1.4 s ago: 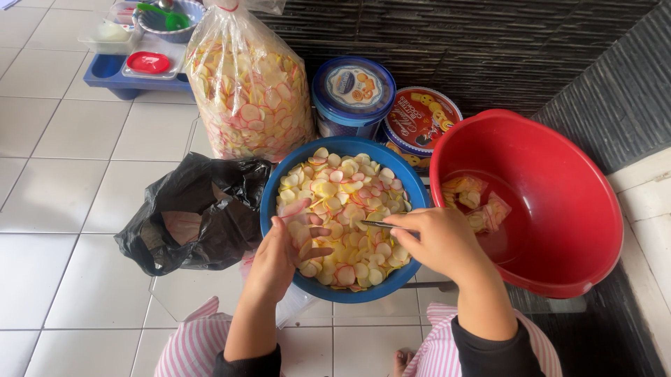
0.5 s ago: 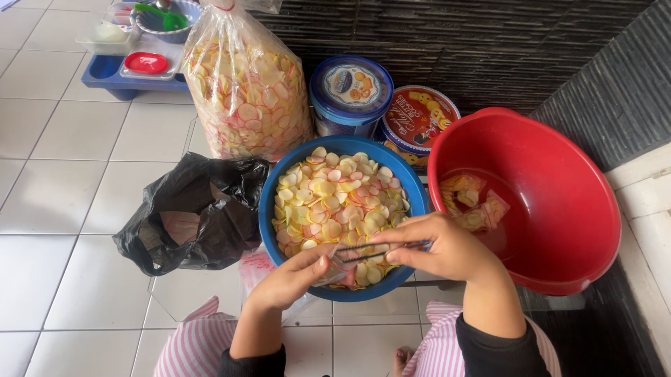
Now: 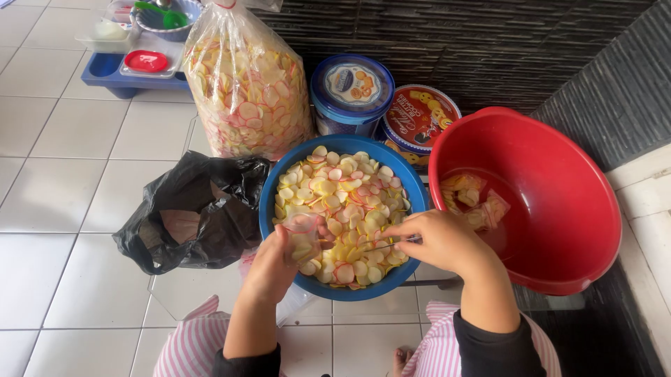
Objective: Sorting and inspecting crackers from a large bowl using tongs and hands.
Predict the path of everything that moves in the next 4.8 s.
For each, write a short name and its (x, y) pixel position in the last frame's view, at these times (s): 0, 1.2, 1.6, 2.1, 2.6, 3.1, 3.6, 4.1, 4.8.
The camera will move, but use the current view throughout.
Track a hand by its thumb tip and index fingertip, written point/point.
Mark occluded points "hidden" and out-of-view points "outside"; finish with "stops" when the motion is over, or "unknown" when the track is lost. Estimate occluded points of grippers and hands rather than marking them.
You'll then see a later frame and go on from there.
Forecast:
metal tongs: (392, 242) (400, 225) (406, 234) (410, 229) (408, 229) (366, 247) (369, 264) (402, 209) (393, 209)
small clear zip bag: (302, 237) (319, 248) (319, 245) (324, 247) (326, 247) (338, 254) (344, 267) (316, 237) (320, 238)
left hand: (279, 222)/(320, 221) (307, 237)/(339, 240) (305, 236)/(338, 238) (310, 237)/(341, 240) (314, 239)/(342, 240) (327, 247)/(350, 244) (340, 258)/(358, 263) (298, 228)/(330, 229) (305, 231)/(332, 227)
right hand: (398, 245)/(384, 233) (409, 237)/(399, 219) (412, 237)/(402, 222) (415, 235)/(404, 224) (418, 229)/(408, 218) (375, 250)/(362, 241) (368, 268)/(355, 258) (401, 215)/(387, 193) (404, 218)/(389, 200)

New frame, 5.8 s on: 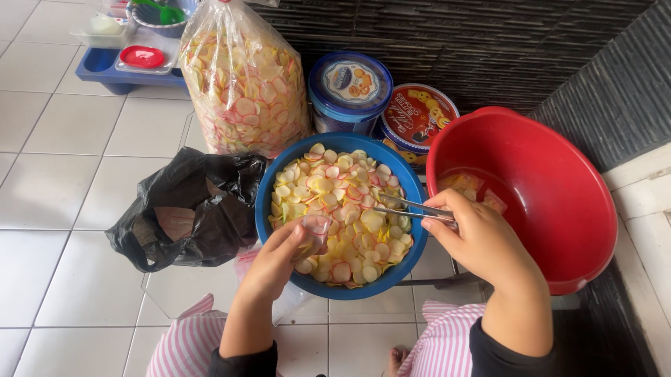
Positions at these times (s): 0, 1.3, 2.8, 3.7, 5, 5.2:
metal tongs: (411, 208) (403, 222) (385, 213) (395, 231) (377, 206) (385, 205)
small clear zip bag: (312, 235) (330, 247) (309, 235) (339, 256) (308, 236) (313, 238)
left hand: (302, 227)/(324, 228) (320, 239)/(341, 239) (283, 222)/(327, 216) (330, 247)/(350, 249) (290, 220)/(323, 221) (299, 222)/(326, 228)
right hand: (426, 225)/(426, 205) (417, 225)/(412, 213) (399, 217)/(393, 204) (415, 226)/(403, 217) (393, 213)/(385, 201) (408, 213)/(398, 198)

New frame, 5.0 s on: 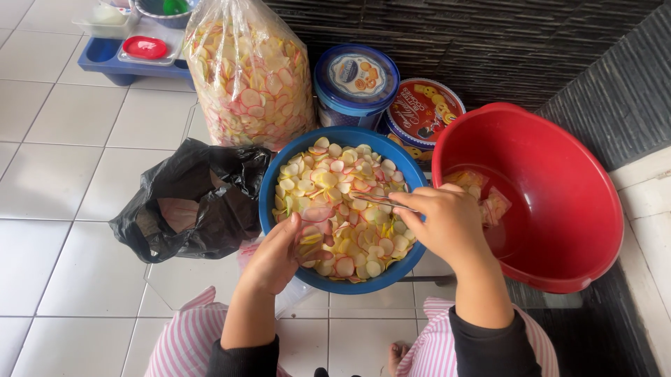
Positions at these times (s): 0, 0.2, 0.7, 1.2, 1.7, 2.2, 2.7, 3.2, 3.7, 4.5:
metal tongs: (383, 201) (392, 200) (375, 226) (402, 200) (378, 199) (394, 195) (371, 236) (400, 209) (382, 216) (385, 201)
small clear zip bag: (313, 230) (318, 233) (333, 247) (326, 237) (317, 229) (321, 232) (341, 252) (305, 226) (302, 226) (311, 231)
left hand: (295, 214)/(328, 216) (304, 216)/(331, 222) (320, 236)/(348, 236) (311, 224)/(343, 228) (293, 209)/(334, 221) (307, 216)/(337, 220) (333, 240)/(354, 237) (287, 210)/(322, 209) (278, 205)/(321, 209) (292, 209)/(330, 211)
right hand: (399, 208)/(391, 197) (415, 208)/(405, 194) (393, 228)/(383, 217) (421, 214)/(413, 193) (398, 206)/(390, 194) (417, 200)/(409, 191) (389, 228)/(379, 222) (419, 219)/(408, 200) (389, 219)/(373, 207) (405, 201)/(398, 192)

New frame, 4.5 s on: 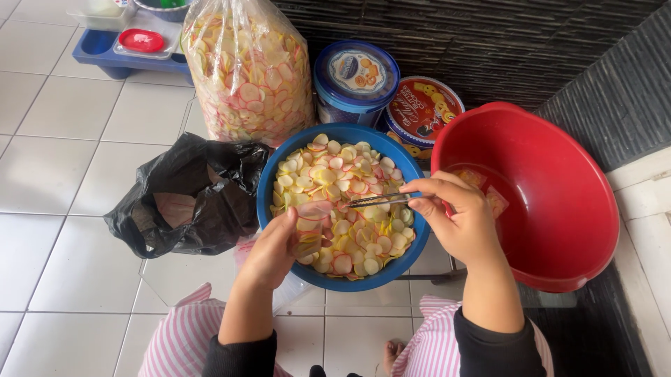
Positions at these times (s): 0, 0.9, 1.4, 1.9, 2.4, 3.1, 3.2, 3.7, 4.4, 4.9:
metal tongs: (386, 199) (384, 210) (383, 216) (380, 219) (375, 223) (381, 223) (372, 225) (398, 214) (378, 218) (361, 231)
small clear zip bag: (310, 228) (319, 231) (321, 232) (324, 232) (321, 232) (323, 233) (324, 233) (323, 233) (333, 238) (297, 218)
left hand: (292, 206)/(330, 209) (305, 220)/(335, 213) (305, 221)/(337, 216) (310, 220)/(341, 216) (307, 218)/(338, 213) (309, 219)/(340, 214) (309, 220)/(339, 215) (312, 220)/(341, 217) (322, 227)/(347, 220) (270, 197)/(315, 195)
right hand: (406, 199)/(400, 191) (397, 215)/(393, 200) (401, 217)/(394, 206) (396, 223)/(389, 211) (391, 228)/(381, 213) (400, 227)/(390, 212) (389, 230)/(377, 216) (419, 217)/(409, 203) (406, 219)/(392, 202) (376, 232)/(367, 218)

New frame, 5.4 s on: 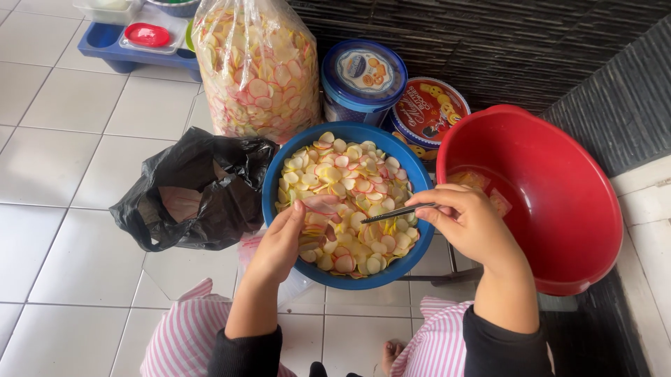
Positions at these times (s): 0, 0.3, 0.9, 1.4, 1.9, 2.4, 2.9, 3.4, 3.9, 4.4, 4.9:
metal tongs: (396, 213) (371, 219) (371, 228) (390, 223) (400, 217) (375, 231) (400, 216) (396, 212) (368, 228) (403, 205) (370, 223)
small clear zip bag: (318, 220) (319, 220) (320, 222) (322, 222) (323, 222) (349, 244) (328, 224) (325, 223) (342, 237) (332, 228) (318, 219)
left hand: (297, 200)/(333, 199) (302, 201)/(336, 202) (303, 202)/(338, 206) (307, 201)/(338, 206) (309, 202)/(339, 207) (346, 229)/(366, 228) (315, 211)/(342, 205) (315, 208)/(342, 205) (334, 224)/(354, 228) (321, 212)/(344, 223) (301, 199)/(332, 207)
right hand: (416, 213)/(406, 205) (385, 226)/(378, 209) (389, 232)/(381, 217) (405, 228)/(395, 211) (418, 220)/(408, 208) (386, 233)/(376, 221) (416, 224)/(408, 206) (416, 213)/(406, 202) (380, 229)/(371, 219) (421, 215)/(412, 197) (384, 227)/(374, 212)

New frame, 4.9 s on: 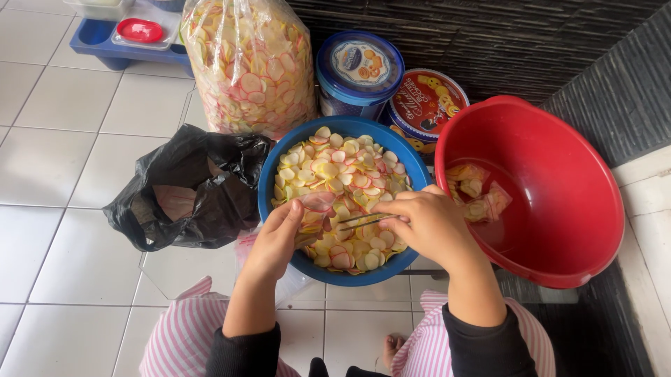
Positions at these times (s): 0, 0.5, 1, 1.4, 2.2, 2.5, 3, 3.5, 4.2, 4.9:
metal tongs: (367, 219) (375, 220) (399, 200) (379, 216) (386, 220) (405, 184) (357, 198) (366, 216) (535, 161) (409, 214)
small clear zip bag: (313, 217) (317, 218) (324, 220) (339, 232) (341, 234) (337, 228) (331, 223) (330, 226) (514, 173) (469, 188)
left hand: (296, 197)/(328, 204) (302, 198)/(330, 208) (311, 205)/(336, 214) (331, 218)/(352, 220) (324, 220)/(346, 216) (335, 223)/(350, 210) (321, 203)/(340, 194) (316, 204)/(317, 200) (365, 223)/(370, 222) (269, 242)/(265, 254)
right hand: (382, 223)/(371, 208) (391, 222)/(382, 209) (418, 206)/(408, 194) (403, 217)/(393, 204) (405, 230)/(397, 211) (424, 200)/(417, 173) (344, 208)/(345, 205) (348, 214)/(346, 205) (523, 169)/(526, 165) (395, 217)/(394, 198)

